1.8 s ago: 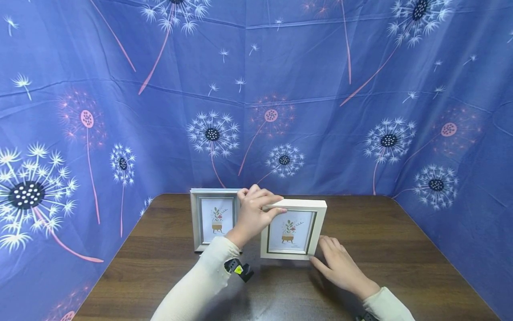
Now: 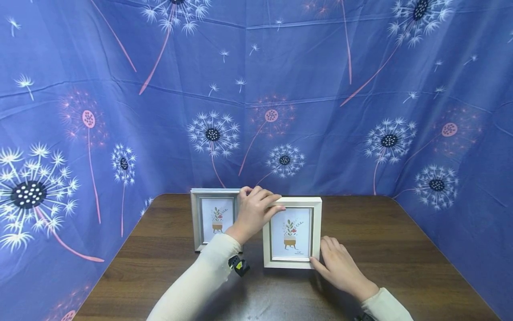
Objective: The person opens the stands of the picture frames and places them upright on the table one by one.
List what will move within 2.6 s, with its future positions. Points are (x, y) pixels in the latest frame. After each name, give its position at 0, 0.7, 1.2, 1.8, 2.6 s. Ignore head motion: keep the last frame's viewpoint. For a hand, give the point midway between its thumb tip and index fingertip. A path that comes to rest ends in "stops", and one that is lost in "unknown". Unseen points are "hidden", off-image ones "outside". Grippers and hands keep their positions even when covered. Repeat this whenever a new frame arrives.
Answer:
white picture frame: (292, 233) (289, 229) (287, 227) stops
right hand: (320, 254) (317, 248) (314, 246) (310, 249) (309, 249)

